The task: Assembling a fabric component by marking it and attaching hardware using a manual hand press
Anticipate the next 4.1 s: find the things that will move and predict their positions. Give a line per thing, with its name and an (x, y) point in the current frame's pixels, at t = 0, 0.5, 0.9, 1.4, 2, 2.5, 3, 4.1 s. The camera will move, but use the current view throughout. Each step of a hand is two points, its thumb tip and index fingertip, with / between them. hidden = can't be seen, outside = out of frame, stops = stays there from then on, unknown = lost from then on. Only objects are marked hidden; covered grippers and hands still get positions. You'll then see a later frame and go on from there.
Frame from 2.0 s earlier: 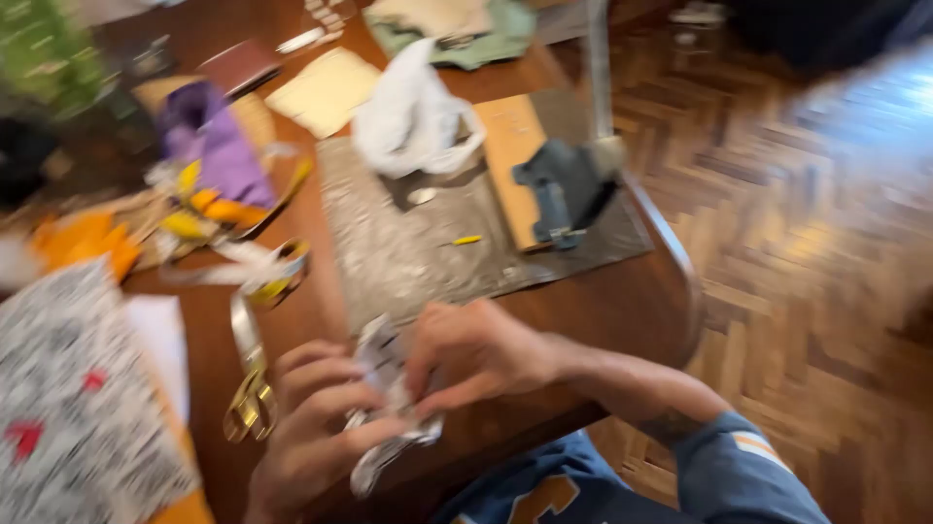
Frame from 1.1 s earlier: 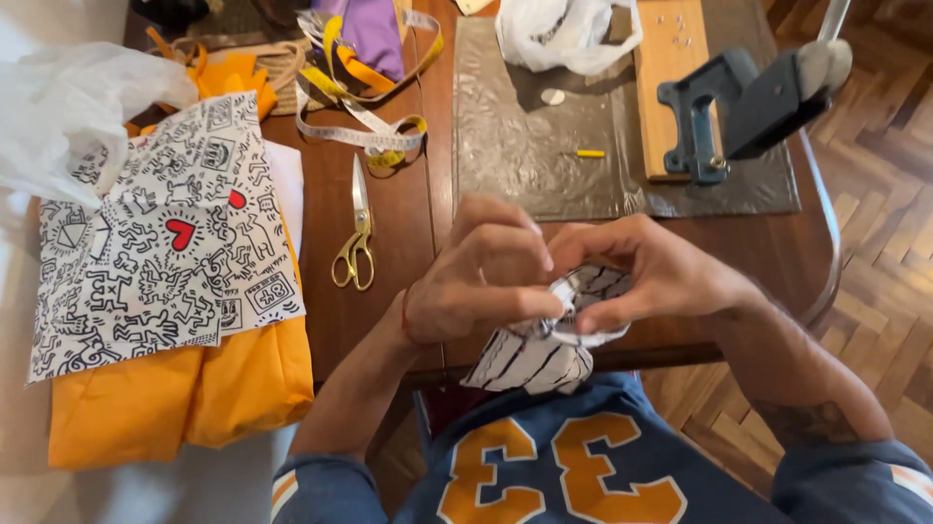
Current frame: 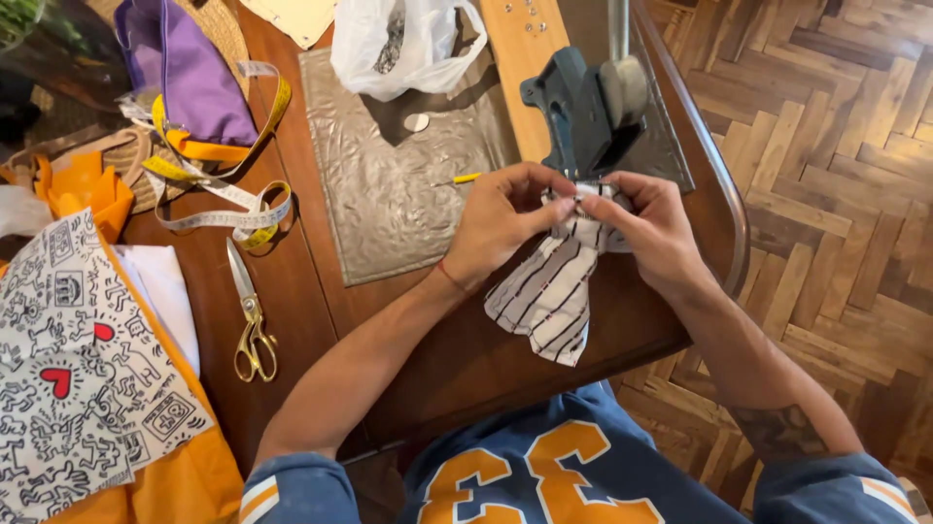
white striped fabric pouch: (554, 284) (566, 249) (575, 251) (569, 252) (564, 253) (547, 260) (543, 273) (561, 262)
blue hand press with lever: (583, 114) (583, 114) (583, 114) (583, 114) (562, 113) (528, 113) (527, 141) (600, 116)
left hand: (572, 209)/(572, 186) (571, 171)/(572, 156) (573, 171)/(571, 163) (586, 180)/(574, 162) (584, 177)/(561, 172) (573, 178)/(556, 168) (580, 190)/(557, 173) (588, 1)/(585, 56)
right hand: (578, 197)/(586, 202) (577, 157)/(594, 151) (588, 167)/(594, 135) (596, 182)/(608, 159) unknown

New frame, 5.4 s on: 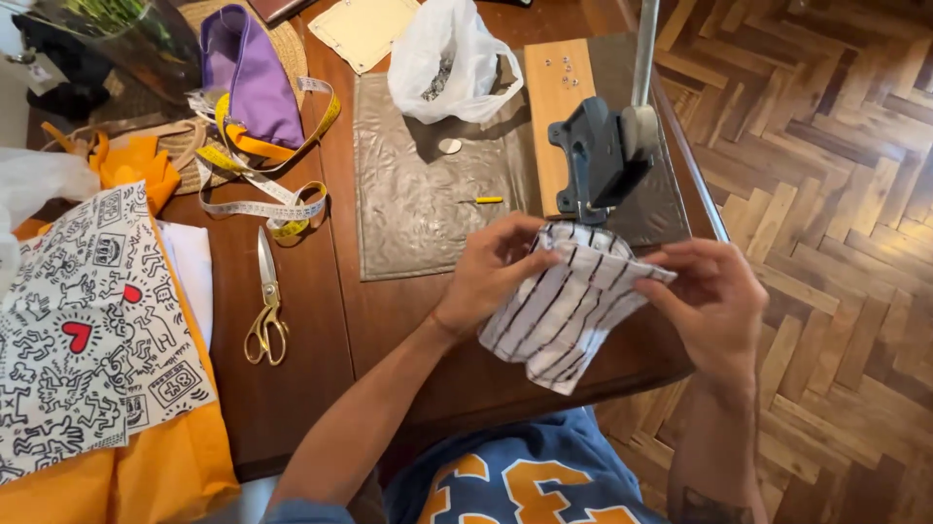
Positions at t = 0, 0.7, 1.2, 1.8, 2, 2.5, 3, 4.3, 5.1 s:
white striped fabric pouch: (569, 303) (457, 339) (474, 344) (463, 340) (462, 338) (443, 331) (415, 328) (447, 364) (447, 362)
yellow seam ripper: (484, 201) (484, 201) (484, 201) (484, 199) (467, 227) (462, 267) (473, 340) (458, 352) (466, 342)
left hand: (561, 259)/(555, 234) (551, 410)/(548, 385) (443, 304)/(434, 314) (419, 299)/(410, 276) (429, 290)/(410, 276) (425, 283)/(426, 289) (423, 310)/(421, 304) (436, 334)/(425, 328) (442, 314)/(437, 299)
right hand: (636, 282)/(668, 245) (583, 325)/(524, 302) (494, 311)/(483, 247) (489, 198)/(512, 196) (480, 228)/(489, 228) (487, 263)/(488, 261) (496, 321)/(493, 336) (463, 356)/(476, 350) (465, 350)/(467, 340)

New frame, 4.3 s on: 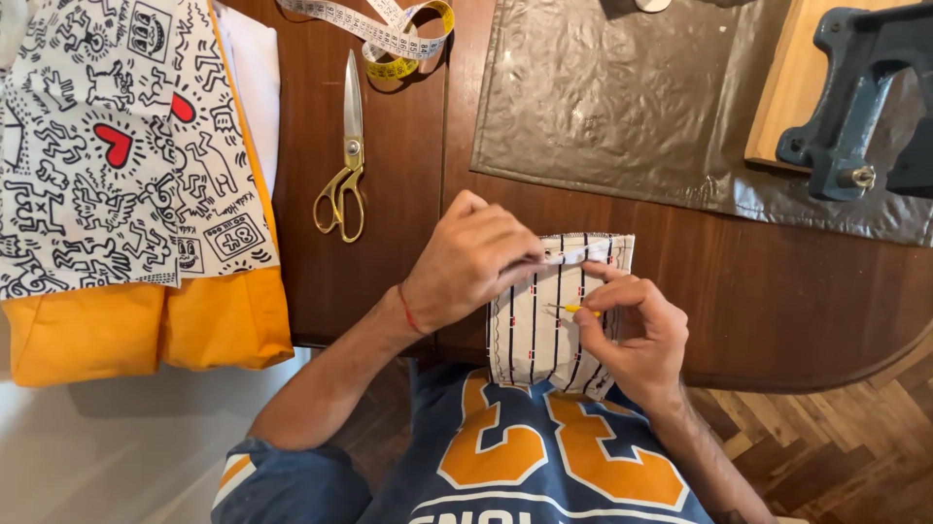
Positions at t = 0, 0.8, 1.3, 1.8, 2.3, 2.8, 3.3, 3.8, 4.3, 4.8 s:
white striped fabric pouch: (554, 313) (557, 312) (562, 303) (561, 297) (558, 303) (563, 303) (567, 306) stops
yellow seam ripper: (577, 309) (589, 300) (599, 272) (593, 261) (583, 255) (592, 254) (593, 250) (588, 249) (585, 250) (617, 258)
left hand: (547, 270)/(536, 260) (564, 250)/(561, 228) (562, 262)/(575, 236) (555, 264)/(567, 233) (554, 266)/(573, 235) (555, 269)/(572, 230) (580, 246)/(573, 251) (584, 245)/(574, 252) (583, 240)/(573, 247) (540, 256)/(546, 237)
right hand: (572, 307)/(591, 306) (574, 298)/(583, 290) (590, 268)/(611, 270) (588, 262)/(612, 269) (584, 257)/(604, 264) (593, 263)/(597, 254) (604, 245)/(599, 249) (597, 248)/(597, 249) (592, 248)/(591, 251) (616, 254)/(616, 253)

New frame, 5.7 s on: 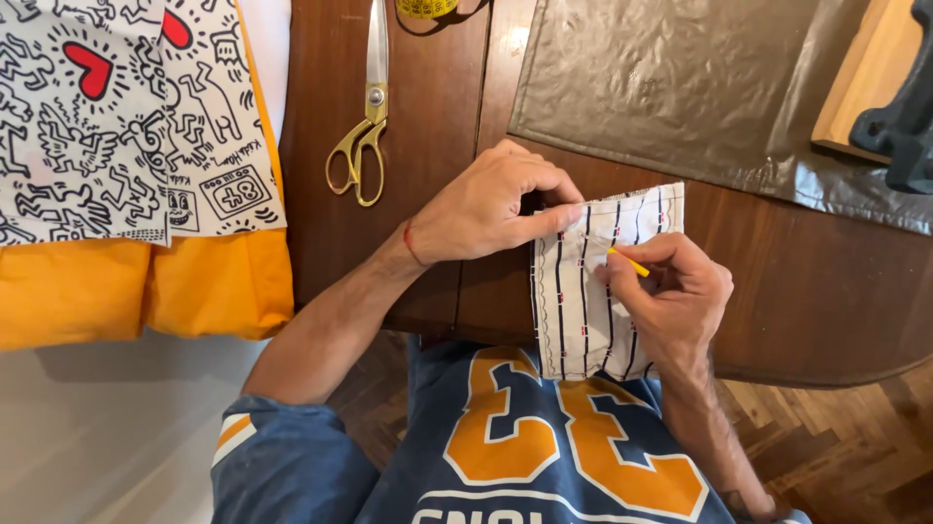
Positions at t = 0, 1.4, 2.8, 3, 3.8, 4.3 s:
yellow seam ripper: (624, 259) (615, 259) (600, 238) (597, 239) (680, 280) (697, 270)
left hand: (582, 219)/(579, 221) (582, 215)/(577, 219) (599, 232)/(589, 234) (599, 230)/(590, 232) (629, 241)/(623, 203) (652, 215)/(659, 214)
right hand: (613, 254)/(624, 254) (604, 250)/(616, 251) (603, 236)/(598, 235) (601, 236)/(599, 235) (659, 270)/(671, 274) (681, 256)/(687, 263)

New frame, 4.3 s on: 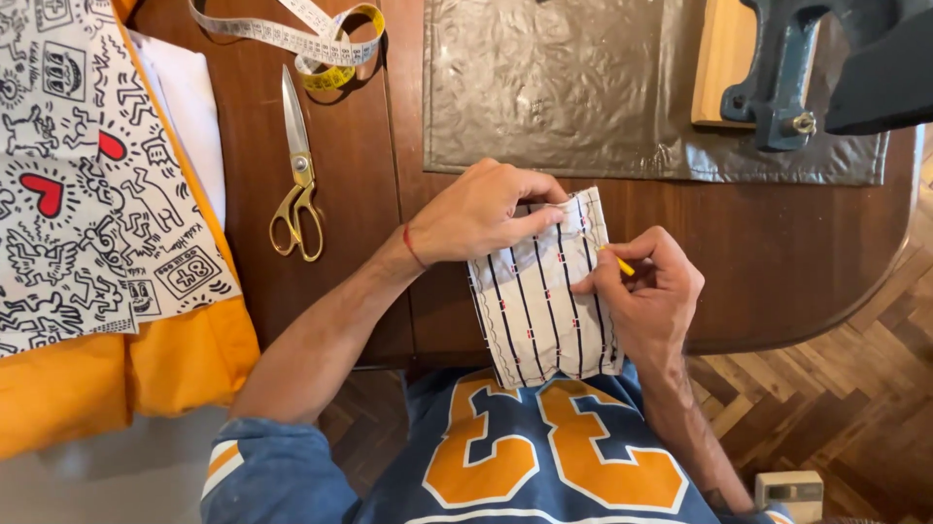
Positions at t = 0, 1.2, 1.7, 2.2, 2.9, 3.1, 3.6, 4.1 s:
white striped fabric pouch: (545, 291) (548, 292) (550, 293) (551, 294) (553, 293) (554, 293) (564, 295) (563, 295)
yellow seam ripper: (618, 261) (625, 254) (621, 250) (633, 239) stops
left hand: (561, 220)/(570, 217) (573, 213)/(573, 209) (576, 214)/(574, 209) (578, 211)/(576, 209) (580, 212)/(576, 211) (581, 212)/(577, 211) (583, 217)/(583, 221) (591, 222)/(584, 226)
right hand: (601, 250)/(607, 256) (609, 242)/(617, 244) (610, 239)/(615, 241) (636, 231)/(631, 233) (628, 232)/(623, 236) (635, 226)/(623, 227) stops

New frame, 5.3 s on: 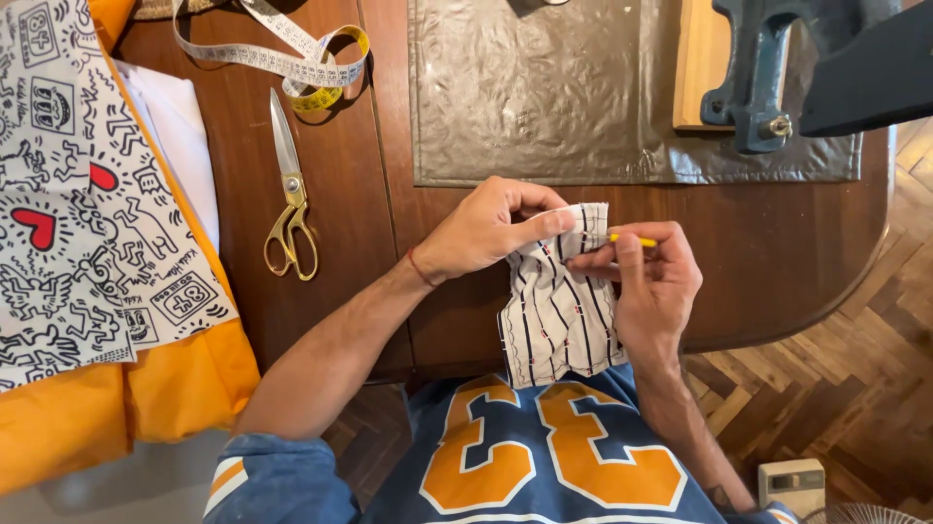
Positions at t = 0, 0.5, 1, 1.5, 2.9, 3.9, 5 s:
white striped fabric pouch: (561, 298) (556, 305) (556, 316) (553, 329) (535, 315) stops
yellow seam ripper: (624, 239) (598, 258) (587, 256) (568, 275) (668, 253) (670, 270) (674, 253)
left hand: (573, 220)/(577, 231) (577, 222)/(591, 220) (555, 247)/(557, 232) (546, 251)/(550, 243) (544, 255)/(546, 239) (546, 261)/(551, 241) (551, 263)/(553, 248)
right hand: (636, 231)/(620, 231) (585, 248)/(600, 246) (576, 254)/(585, 255) (552, 283)/(565, 273) (665, 270)/(660, 259) (663, 272)/(675, 257) (675, 275)/(663, 257)

